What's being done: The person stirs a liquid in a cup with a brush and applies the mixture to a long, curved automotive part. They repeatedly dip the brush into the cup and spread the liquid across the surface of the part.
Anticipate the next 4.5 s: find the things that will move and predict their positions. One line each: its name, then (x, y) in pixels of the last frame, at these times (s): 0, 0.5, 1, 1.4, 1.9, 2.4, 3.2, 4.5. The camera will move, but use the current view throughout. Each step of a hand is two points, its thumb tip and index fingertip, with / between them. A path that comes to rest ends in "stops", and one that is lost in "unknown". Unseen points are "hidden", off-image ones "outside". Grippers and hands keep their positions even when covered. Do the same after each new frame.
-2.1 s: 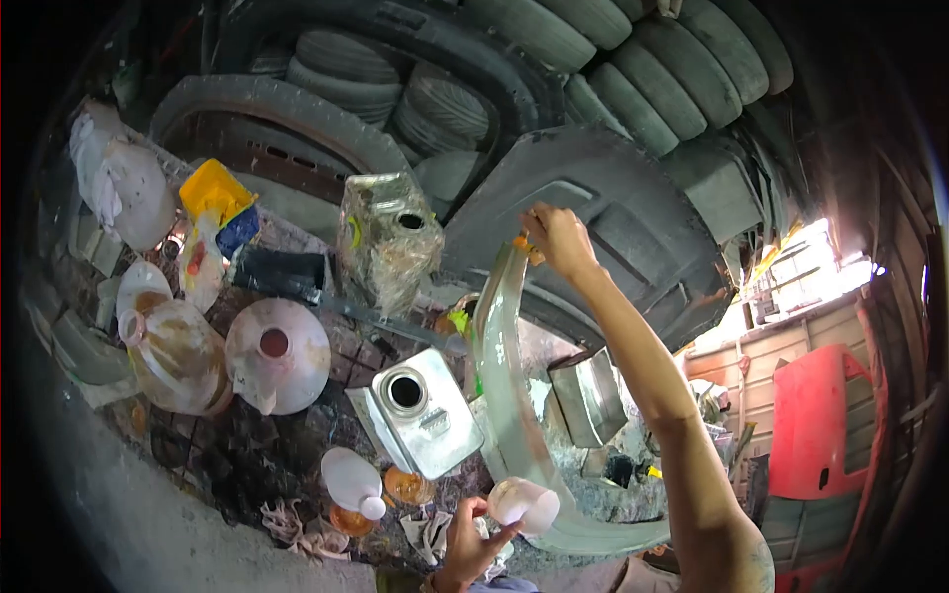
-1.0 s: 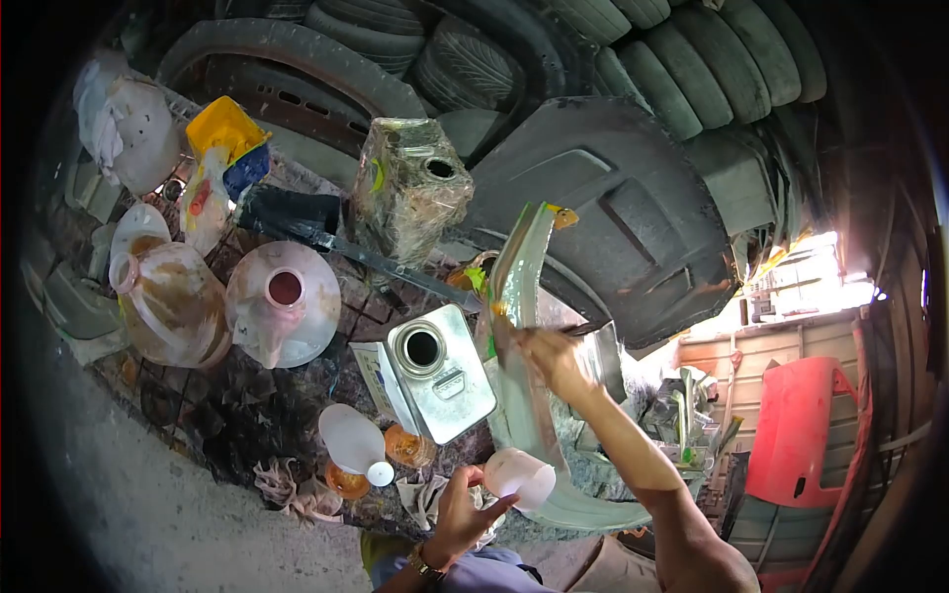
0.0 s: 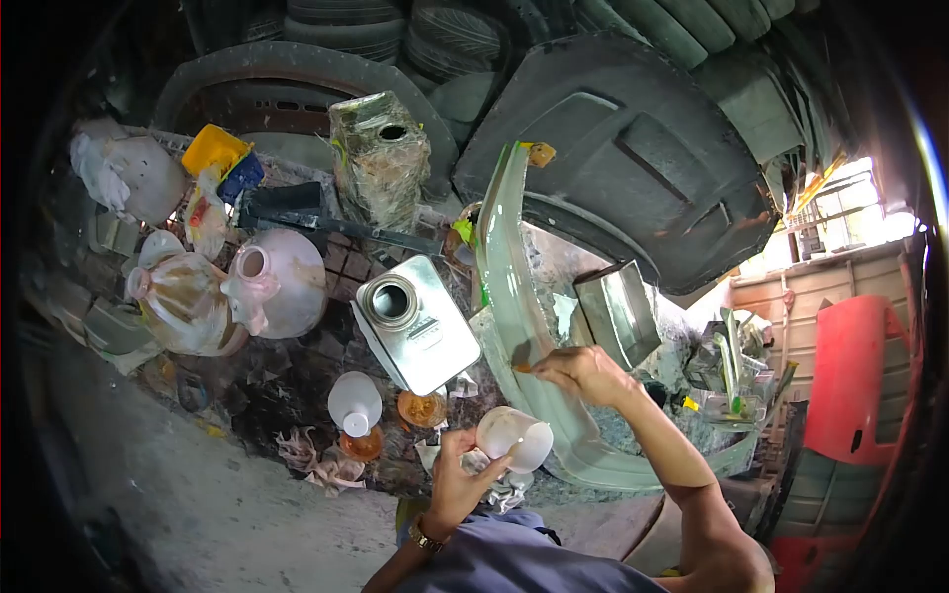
white plastic cup: (515, 439) (520, 447) (511, 471) (516, 471) (510, 480) (535, 495) (578, 507) (575, 479)
small wooden-handled paintbrush: (540, 371) (491, 208) (624, 341) (547, 297) (553, 380) (584, 446) (601, 433) (593, 490)
left hand: (507, 462)/(472, 437) (512, 472)/(473, 448) (495, 490)/(460, 472) (500, 493)/(464, 477) (498, 502)/(461, 486) (525, 515)/(499, 507) (566, 526)/(548, 521) (573, 493)/(544, 486)
right hand: (541, 375)/(537, 366) (499, 205)/(495, 212) (651, 335)/(639, 333) (556, 315)/(552, 298) (568, 405)/(555, 393) (596, 455)/(586, 448) (608, 446)/(598, 435) (594, 496)/(591, 492)

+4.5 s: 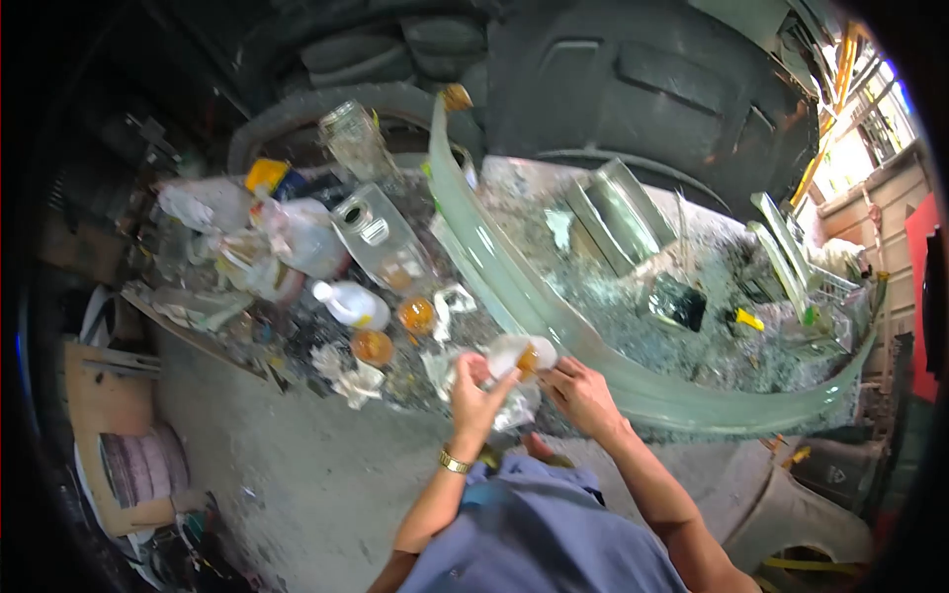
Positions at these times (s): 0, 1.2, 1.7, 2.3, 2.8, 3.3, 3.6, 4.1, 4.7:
white plastic cup: (520, 357) (478, 343) (477, 351) (479, 358) (478, 360) (475, 362) (468, 362) (485, 377) (550, 409)
small wooden-handled paintbrush: (546, 375) (574, 344) (600, 361) (601, 369) (604, 361) (587, 349) (571, 342) (569, 329) (663, 399)
left hand: (517, 373)/(485, 362) (454, 346)/(436, 329) (454, 353)/(436, 334) (457, 361)/(439, 341) (454, 364)/(438, 341) (449, 363)/(433, 343) (443, 367)/(426, 345) (461, 386)/(439, 371) (529, 420)/(506, 406)
right hand: (549, 384)/(543, 377) (574, 365)/(577, 366) (600, 380)/(600, 382) (603, 386)/(604, 389) (608, 380)/(606, 381) (576, 354)/(581, 360) (567, 366)/(572, 366) (576, 341)/(580, 342) (665, 414)/(665, 415)

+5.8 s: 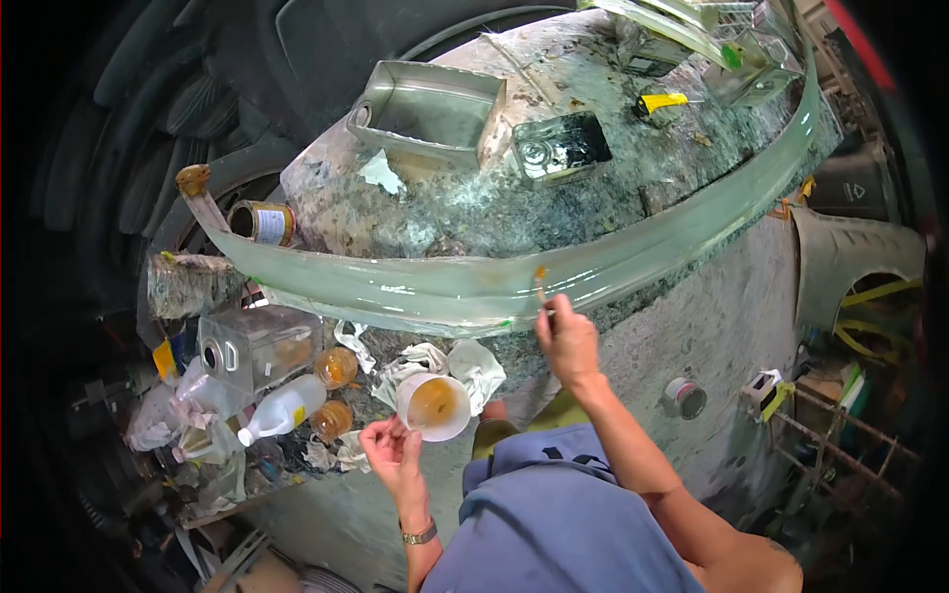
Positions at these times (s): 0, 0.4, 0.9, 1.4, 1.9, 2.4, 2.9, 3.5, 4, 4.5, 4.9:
white plastic cup: (433, 406) (404, 415) (440, 402) (458, 399) (415, 427) (412, 423) (423, 419) (527, 365) (534, 364) (522, 397) (521, 404)
small wooden-handled paintbrush: (543, 291) (478, 296) (507, 287) (646, 265) (407, 293) (540, 298) (501, 294) (590, 339) (590, 307) (594, 299) (488, 321)
left hand: (417, 433)/(384, 423) (388, 440)/(358, 432) (419, 428)/(391, 418) (438, 428)/(403, 416) (403, 455)/(369, 448) (400, 451)/(369, 442) (408, 451)/(378, 444) (522, 388)/(485, 389) (530, 386)/(500, 394) (518, 422)/(489, 430) (520, 429)/(489, 437)
right hand: (541, 312)/(551, 310) (472, 321)/(486, 316) (530, 300)/(533, 299) (649, 283)/(653, 287) (425, 306)/(433, 300) (558, 304)/(563, 313) (524, 298)/(530, 303) (631, 326)/(633, 327) (609, 287)/(604, 293) (608, 291)/(602, 289) (484, 316)/(482, 314)

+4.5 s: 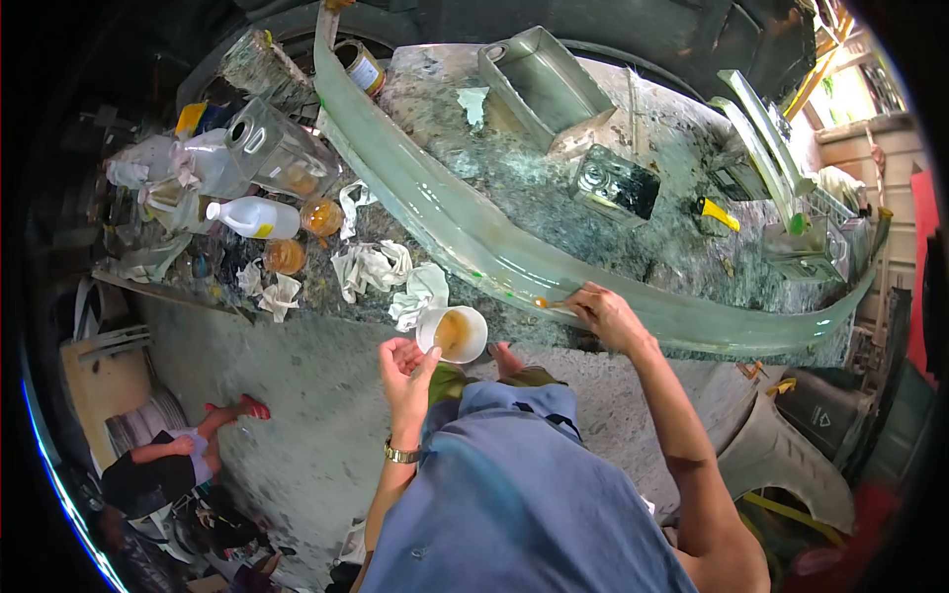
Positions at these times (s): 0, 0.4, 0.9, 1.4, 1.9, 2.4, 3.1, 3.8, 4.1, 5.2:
white plastic cup: (452, 334) (448, 337) (443, 339) (445, 341) (447, 344) (440, 349) (435, 332) (425, 293) (407, 284) (428, 301)
small wooden-handled paintbrush: (560, 304) (472, 254) (483, 261) (468, 252) (518, 284) (510, 269) (468, 249) (615, 318) (494, 250) (541, 286)
right hand: (575, 305)/(571, 301) (473, 248)/(472, 247) (502, 272)/(495, 262) (497, 279)/(477, 261) (520, 287)/(523, 282) (530, 281)/(513, 271) (486, 257)/(480, 254) (613, 320)/(615, 323) (491, 255)/(499, 261) (554, 294)/(550, 290)

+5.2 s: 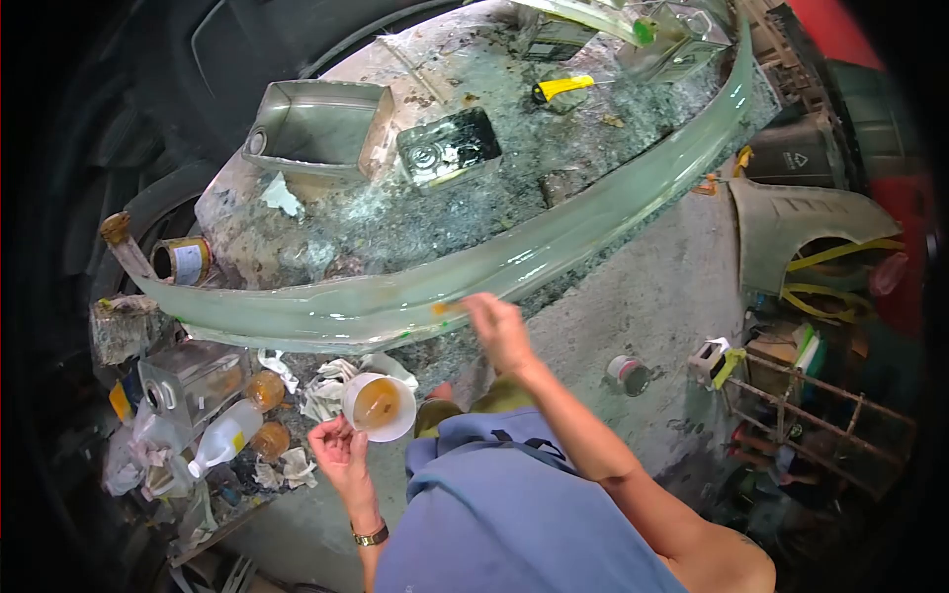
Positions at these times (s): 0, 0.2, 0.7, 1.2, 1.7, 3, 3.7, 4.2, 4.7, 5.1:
white plastic cup: (380, 406) (379, 406) (360, 414) (399, 377) (416, 363) (364, 407) (349, 415) (332, 426) stops
small wooden-handled paintbrush: (455, 307) (546, 270) (404, 316) (451, 362) (487, 318) (571, 240) (506, 274) (373, 314) (508, 281) (353, 325)
left hand: (362, 434)/(333, 424) (362, 434)/(332, 424) (345, 442)/(316, 432) (386, 400)/(356, 391) (408, 387)/(375, 378) (347, 437)/(318, 427) (334, 444)/(303, 431) (319, 454)/(288, 442) stops
right hand: (471, 304)/(466, 301) (559, 273)/(554, 271) (425, 312)/(420, 310) (487, 371)/(476, 355) (524, 292)/(506, 305) (581, 241)/(578, 238) (528, 276)/(518, 271) (372, 334)/(372, 314) (522, 296)/(517, 282) (379, 347)/(372, 321)

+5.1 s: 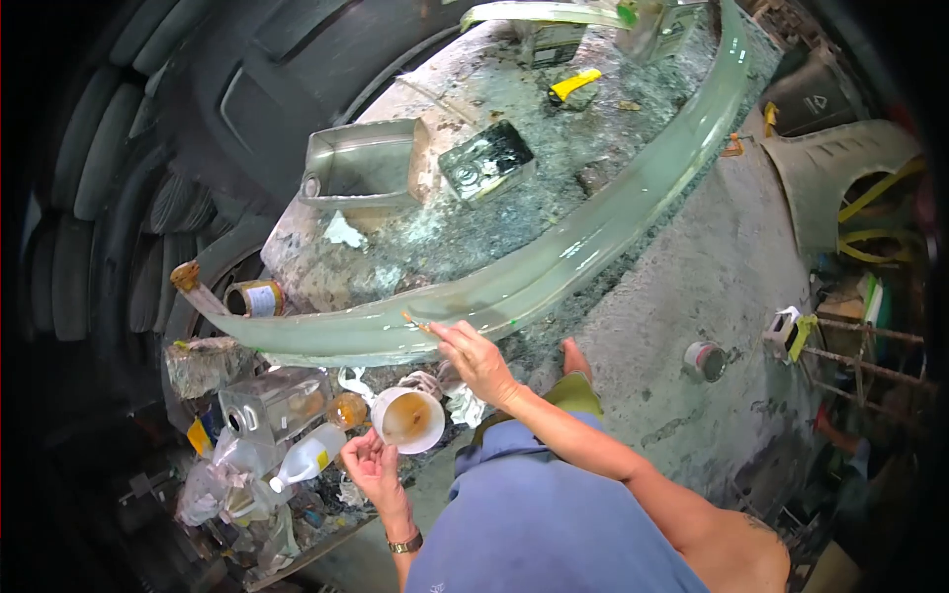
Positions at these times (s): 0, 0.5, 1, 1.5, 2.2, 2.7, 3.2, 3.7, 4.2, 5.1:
white plastic cup: (408, 420) (416, 415) (468, 377) (553, 304) (500, 342) (474, 366) (478, 365) (476, 362) (482, 366) (489, 364)
small wooden-handled paintbrush: (424, 326) (568, 249) (567, 247) (578, 299) (640, 193) (540, 260) (631, 191) (530, 290) (672, 183) (671, 179)
left hand: (394, 446)/(366, 438) (400, 440)/(372, 432) (450, 403)/(418, 390) (543, 322)/(514, 317) (485, 367)/(454, 365) (455, 392)/(428, 390) (457, 391)/(434, 387) (455, 386)/(431, 382) (459, 390)/(437, 386) (468, 391)/(445, 387)
right hand: (450, 343)/(441, 320) (575, 267)/(575, 248) (590, 255)/(581, 249) (586, 301)/(581, 291) (655, 210)/(649, 200) (552, 289)/(548, 268) (653, 197)/(644, 192) (542, 313)/(536, 295) (682, 190)/(676, 184) (678, 176)/(673, 179)

